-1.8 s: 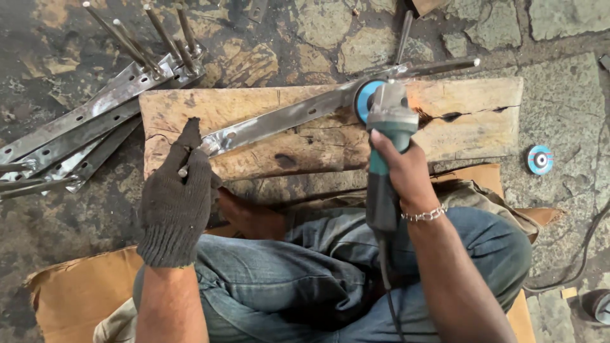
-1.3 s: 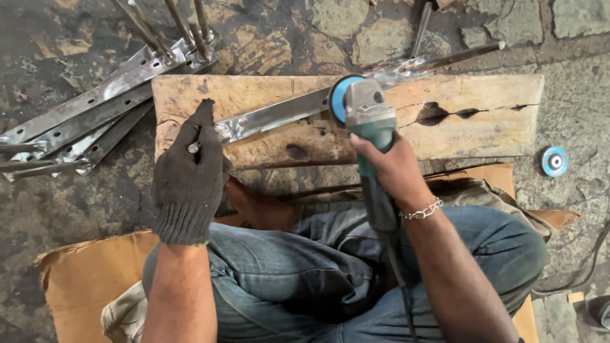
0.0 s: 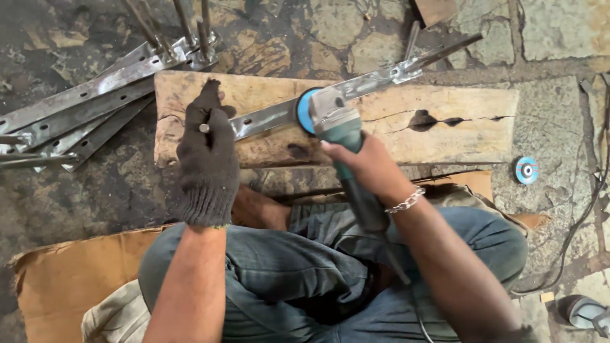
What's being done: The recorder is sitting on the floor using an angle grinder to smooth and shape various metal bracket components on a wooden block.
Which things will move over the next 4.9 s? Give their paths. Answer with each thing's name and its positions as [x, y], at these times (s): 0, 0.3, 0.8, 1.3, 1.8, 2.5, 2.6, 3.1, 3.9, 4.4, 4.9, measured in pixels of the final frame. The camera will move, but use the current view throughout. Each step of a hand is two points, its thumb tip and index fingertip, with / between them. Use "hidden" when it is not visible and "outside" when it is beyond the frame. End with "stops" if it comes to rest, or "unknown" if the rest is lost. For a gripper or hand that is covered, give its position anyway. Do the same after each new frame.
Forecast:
teal angle grinder: [343, 152] [372, 167] [413, 183] [413, 186] [419, 180] [433, 170] [432, 169] [433, 173] [500, 168] [486, 171] [477, 168]
steel bracket with two rods: [295, 111] [318, 102] [340, 127] [323, 135] [331, 128] [325, 138] [328, 136] [342, 142] [349, 139] [347, 139] [332, 138]
left hand: [216, 110]/[216, 87] [211, 106]/[228, 120] [212, 103]/[224, 113] [239, 54]/[235, 57] [230, 67]/[206, 57] [220, 90]/[186, 49] [221, 89]/[187, 47] [195, 124]/[183, 113] [258, 156]/[235, 137] [226, 141]/[209, 131] [209, 143]/[198, 137]
right hand: [327, 147]/[337, 149] [362, 152]/[360, 158] [410, 184]/[400, 177] [409, 185]/[401, 172] [414, 185]/[407, 172] [429, 173]/[420, 161] [428, 172]/[419, 162] [435, 170]/[422, 159] [517, 163]/[485, 161] [500, 168]/[470, 165] [492, 169]/[464, 164]

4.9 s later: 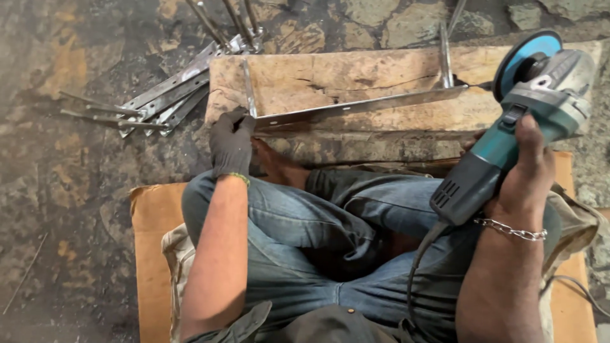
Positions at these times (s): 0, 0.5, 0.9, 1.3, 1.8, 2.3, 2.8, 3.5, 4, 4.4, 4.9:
teal angle grinder: [513, 126] [494, 127] [487, 127] [474, 126] [475, 128] [471, 129] [473, 128] [474, 128] [479, 130] stops
steel bracket with two rods: [351, 108] [349, 110] [354, 105] [350, 105] [351, 106] [349, 106] [347, 103] [345, 102] [341, 104] [338, 107] [330, 108]
left hand: [247, 117]/[241, 113] [304, 122]/[291, 105] [301, 112]/[298, 104] [306, 111]/[303, 103] [321, 109]/[313, 101] [329, 104]/[334, 96] [317, 120]/[339, 98] [329, 114]/[348, 98] [377, 112]/[388, 86] [399, 94]/[401, 84] [417, 88]/[414, 83]
right hand: [527, 123]/[501, 124] [511, 123]/[492, 122] [497, 123]/[481, 123] [479, 123]/[464, 125] [478, 122]/[465, 121] [476, 123]/[465, 121] [479, 121]/[464, 122] [480, 122]/[463, 123] [489, 122]/[467, 123] [493, 123]/[471, 122] [497, 121]/[472, 120]

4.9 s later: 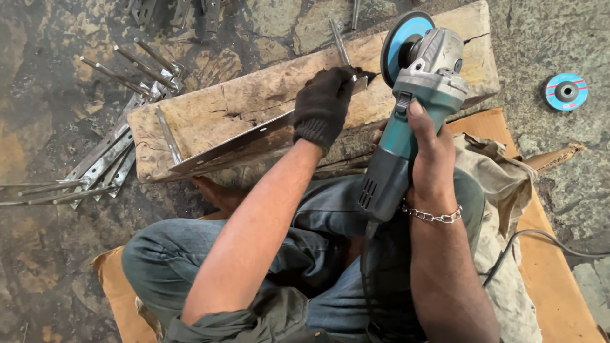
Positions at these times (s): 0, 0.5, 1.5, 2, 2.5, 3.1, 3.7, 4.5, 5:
teal angle grinder: [412, 114] [420, 112] [442, 110] [448, 107] [439, 108] [431, 106] [434, 104] [429, 103] [428, 104]
steel bracket with two rods: [273, 125] [273, 125] [239, 84] [255, 76] [257, 103] [257, 102] [267, 96] [264, 97] [252, 94]
left hand: [351, 82]/[347, 77] [352, 82]/[355, 74] [257, 117]/[221, 87] [225, 96]/[222, 79] [249, 102]/[253, 93] [242, 106]/[238, 94] [235, 97]/[221, 91] [219, 105]/[220, 95] [199, 109]/[197, 101]
right hand: [416, 107]/[402, 106] [423, 106]/[404, 111] [456, 99]/[434, 102] [462, 102]/[437, 105] [448, 101]/[430, 102] [441, 100]/[423, 105] [443, 100]/[429, 102] [435, 101]/[425, 100] [439, 97]/[428, 101]

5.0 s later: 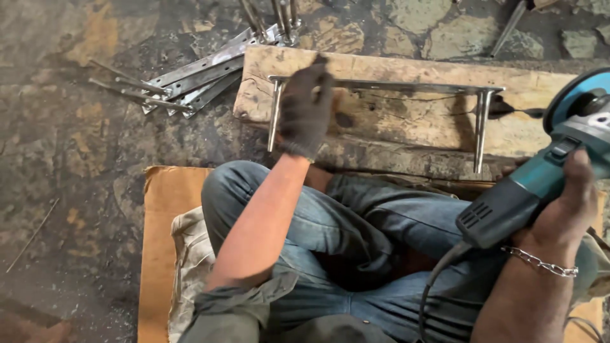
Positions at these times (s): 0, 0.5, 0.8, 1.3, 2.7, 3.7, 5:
teal angle grinder: [553, 164] [555, 163] [550, 154] [565, 166] [580, 161] [541, 165] [571, 218]
steel bracket with two rods: [386, 86] [387, 83] [400, 72] [395, 82] outside outside outside
steel bracket with two rods: [200, 65] [200, 65] [200, 65] [200, 65] [200, 65] [200, 65] [211, 107]
left hand: [330, 78]/[327, 70] [266, 108]/[251, 117] [282, 108]/[277, 115] [306, 111]/[305, 123] [468, 22]/[470, 16] [348, 103]/[354, 102] [263, 22]/[259, 28]
right hand: [575, 163]/[548, 161] [572, 160]/[551, 155] [569, 154]/[546, 148] [581, 161]/[550, 158] [594, 163]/[558, 155] [568, 165]/[529, 155] [578, 231]/[542, 213]

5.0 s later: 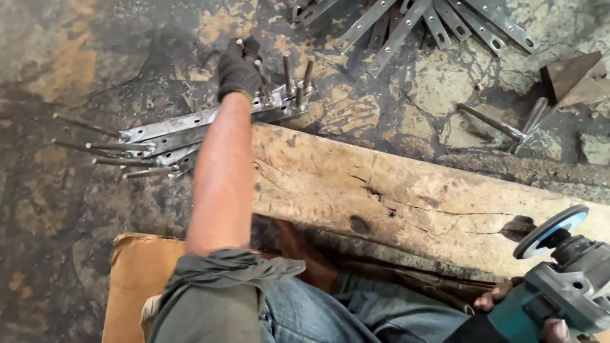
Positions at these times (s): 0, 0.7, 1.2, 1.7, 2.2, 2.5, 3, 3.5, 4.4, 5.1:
teal angle grinder: [545, 293] [539, 298] [544, 289] [549, 318] outside [524, 319] [486, 293] [492, 293] [490, 304] [451, 297]
steel bracket with two rods: [186, 122] [188, 112] [195, 77] [241, 114] [423, 210] [438, 209] [440, 223] [449, 221] [454, 239] [432, 241]
left hand: [256, 41]/[251, 46] [269, 51]/[255, 56] outside outside/[103, 142] [309, 182]/[315, 185] [333, 173]/[347, 173] [362, 180]/[360, 181] [367, 180]/[366, 171] [368, 191]/[360, 190] [371, 183]/[353, 193]
right hand: [553, 311]/[517, 281] [547, 314]/[519, 277] [555, 307]/[522, 275] [563, 334]/[534, 292] outside/[551, 325] [523, 335]/[503, 295] [485, 293]/[473, 279] [492, 294]/[480, 280] [486, 298]/[478, 284] [433, 286]/[442, 278]

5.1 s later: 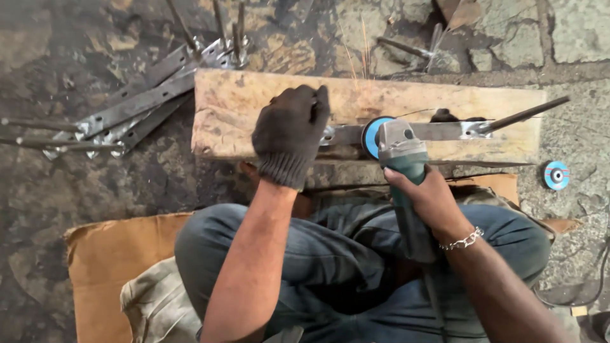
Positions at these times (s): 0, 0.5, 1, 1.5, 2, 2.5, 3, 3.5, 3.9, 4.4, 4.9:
teal angle grinder: [404, 179] [372, 168] [372, 169] [363, 154] [368, 157] [375, 187] [372, 168] [366, 166] [366, 171] [363, 170] [361, 161]
steel bracket with two rods: [381, 133] [381, 135] [384, 139] [386, 138] [388, 134] [391, 138] [388, 135] [387, 131] [394, 110] [390, 96] [387, 99]
left hand: [324, 89]/[311, 106] [330, 93]/[319, 103] [331, 95]/[319, 111] [330, 98]/[323, 98] [328, 98]/[324, 93] [325, 98]/[320, 102] [326, 97]/[317, 115] [324, 96]/[315, 115] [320, 98]/[313, 120] [314, 104]/[309, 125] [314, 107]/[309, 128]
right hand: [390, 173]/[394, 171] [349, 166]/[366, 161] [345, 168]/[366, 156] [335, 161]/[364, 140] [338, 166]/[374, 144] [356, 198]/[383, 178] [346, 169]/[365, 157] [340, 167]/[364, 150] [346, 172]/[361, 157] [341, 174]/[368, 151] [338, 168]/[371, 147]

